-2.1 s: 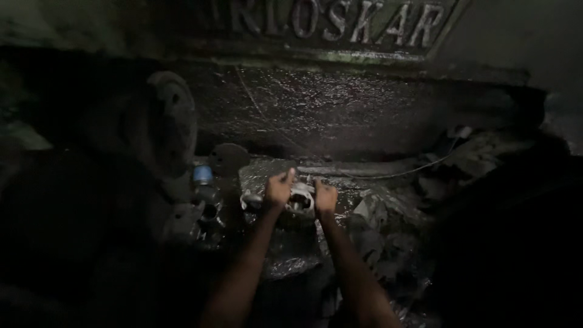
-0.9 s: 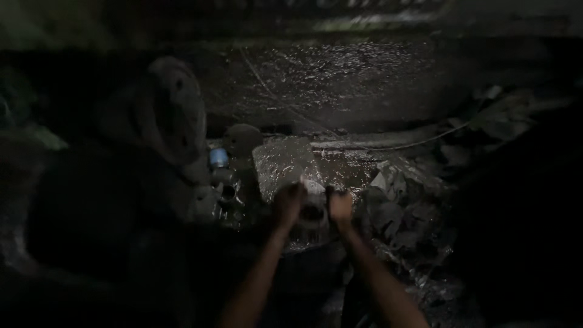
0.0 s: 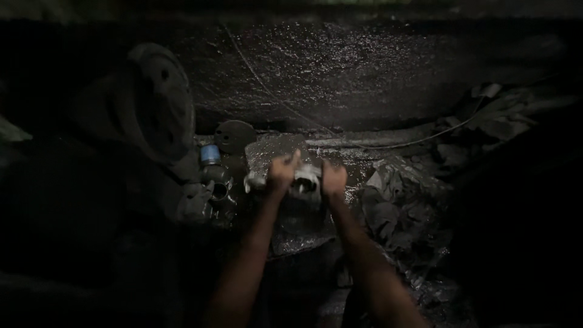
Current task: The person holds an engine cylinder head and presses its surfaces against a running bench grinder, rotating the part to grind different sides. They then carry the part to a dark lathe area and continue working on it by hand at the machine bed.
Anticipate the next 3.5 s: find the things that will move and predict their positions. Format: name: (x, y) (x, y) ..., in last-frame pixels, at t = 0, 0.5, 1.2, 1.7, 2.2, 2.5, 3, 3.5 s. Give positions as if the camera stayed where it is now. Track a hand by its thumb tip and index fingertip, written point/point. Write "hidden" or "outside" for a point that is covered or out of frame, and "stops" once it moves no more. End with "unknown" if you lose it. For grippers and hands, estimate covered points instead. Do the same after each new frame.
metal engine cylinder head: (303, 182) (306, 192) (304, 179) (303, 177) (307, 188) (306, 221) (309, 222) (306, 213)
left hand: (299, 160)/(299, 172) (299, 163)/(300, 174) (298, 155)/(298, 166) (296, 155)/(296, 167) (298, 157)/(297, 168) (314, 188)/(309, 181) (315, 196)/(312, 190) (314, 190)/(308, 184)
right hand: (325, 157)/(328, 163) (325, 163)/(328, 160) (322, 145)/(326, 148) (318, 141)/(320, 156) (321, 153)/(319, 156) (313, 183)/(314, 183) (316, 184)/(316, 192) (321, 184)/(331, 176)

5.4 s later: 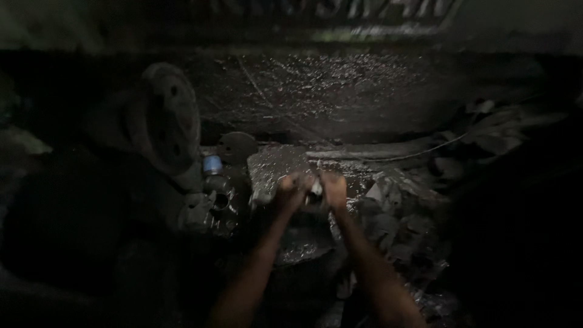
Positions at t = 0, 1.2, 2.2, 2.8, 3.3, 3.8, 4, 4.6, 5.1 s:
metal engine cylinder head: (312, 194) (308, 199) (306, 198) (315, 249) (317, 247) (316, 247) (317, 192) (308, 190) (311, 186)
left hand: (313, 188)/(306, 187) (309, 194)/(307, 193) (312, 197)/(311, 193) (314, 211)/(313, 205) (316, 212)/(310, 206) (314, 212)/(314, 206) (316, 186)/(314, 186) (308, 187)/(307, 187) (311, 183)/(311, 184)
right hand: (317, 171)/(323, 168) (318, 180)/(320, 175) (318, 180)/(325, 171) (325, 205)/(325, 200) (327, 204)/(331, 196) (328, 200)/(328, 205) (325, 167)/(324, 170) (317, 168)/(317, 175) (320, 170)/(322, 165)

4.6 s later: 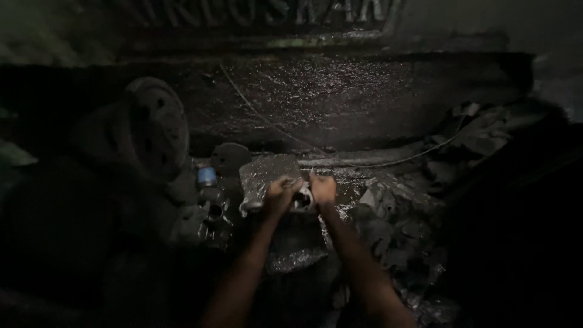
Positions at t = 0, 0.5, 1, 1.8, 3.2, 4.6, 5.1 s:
metal engine cylinder head: (300, 199) (302, 194) (302, 195) (304, 229) (303, 253) (304, 245) (302, 236)
left hand: (300, 195)/(300, 196) (302, 191)/(302, 192) (303, 192)/(299, 191) (305, 207)/(302, 200) (304, 220)/(304, 215) (302, 222)/(299, 216) (303, 216)/(301, 211)
right hand: (308, 176)/(309, 184) (311, 178)/(313, 173) (309, 174)/(311, 182) (316, 195)/(319, 197) (318, 208)/(324, 195) (318, 209)/(323, 195) (311, 193)/(317, 194)

